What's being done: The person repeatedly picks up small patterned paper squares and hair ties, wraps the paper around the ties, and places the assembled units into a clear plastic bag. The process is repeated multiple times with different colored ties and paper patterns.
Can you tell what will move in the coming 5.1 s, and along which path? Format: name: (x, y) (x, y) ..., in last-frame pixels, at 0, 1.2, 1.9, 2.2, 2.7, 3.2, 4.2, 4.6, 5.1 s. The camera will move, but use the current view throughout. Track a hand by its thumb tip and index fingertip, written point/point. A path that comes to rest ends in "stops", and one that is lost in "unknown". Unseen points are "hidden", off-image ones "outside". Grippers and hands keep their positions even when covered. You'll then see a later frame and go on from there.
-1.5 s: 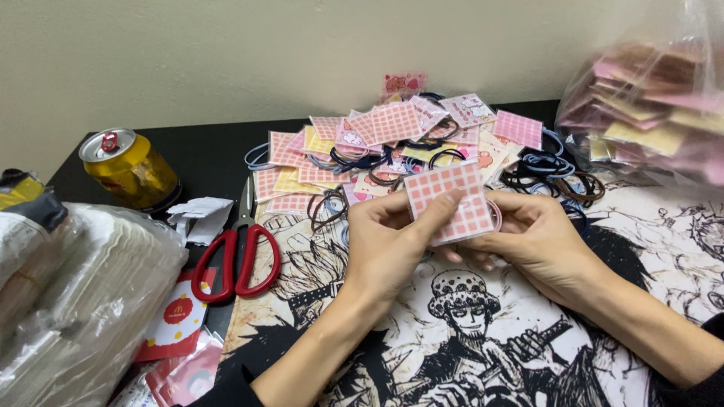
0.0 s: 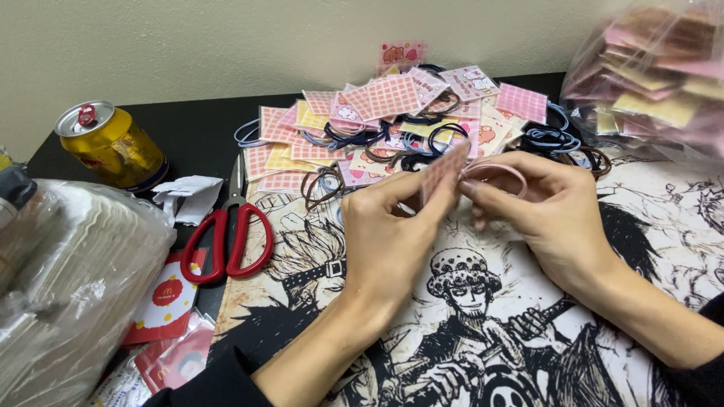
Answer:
pink checkered paper square: (446, 174) (443, 185) (441, 182) (441, 180) (437, 183) (445, 190) (452, 197) (453, 197) (460, 194)
left hand: (458, 185)/(458, 173) (458, 192)/(465, 176) (459, 186)/(459, 176) (459, 183)/(461, 181) (453, 182)/(453, 172) (461, 182)/(465, 173) (466, 192)/(477, 193) (461, 193)/(476, 206) (463, 191)/(469, 179)

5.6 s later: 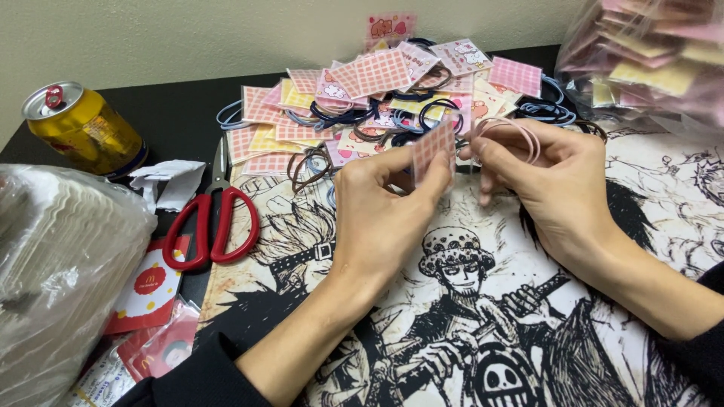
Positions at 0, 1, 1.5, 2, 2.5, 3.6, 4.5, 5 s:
pink checkered paper square: (433, 151) (418, 159) (415, 164) (406, 162) (414, 168) (421, 166) (430, 171) (453, 152)
pink hair ties: (507, 139) (504, 140) (504, 142) (503, 169) (492, 159) (482, 141) (482, 158) (505, 138)
left hand: (445, 161)/(455, 152) (445, 158)/(454, 150) (449, 158)/(448, 139) (442, 158)/(436, 139) (450, 160)/(452, 149) (459, 170)/(452, 144) (465, 174)/(465, 148) (469, 165)/(453, 130)
right hand: (477, 147)/(469, 138) (473, 146)/(466, 135) (472, 147)/(466, 134) (468, 163)/(475, 141) (460, 163)/(466, 144) (470, 155)/(461, 138) (456, 175)/(443, 163) (476, 144)/(463, 153)

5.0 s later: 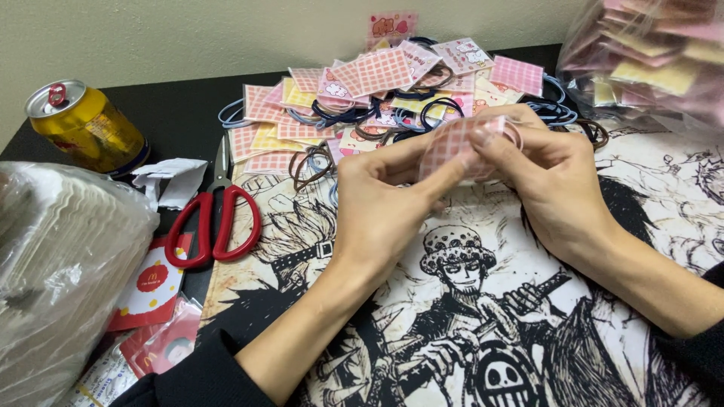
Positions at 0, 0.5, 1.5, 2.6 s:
pink checkered paper square: (455, 150) (466, 145) (472, 144) (474, 143)
left hand: (471, 163)/(454, 128) (451, 151)/(447, 131) (458, 153)/(457, 131) (460, 155)/(452, 127)
right hand: (478, 142)/(465, 151) (466, 157)/(446, 150) (467, 162)/(448, 162) (472, 159)/(455, 158)

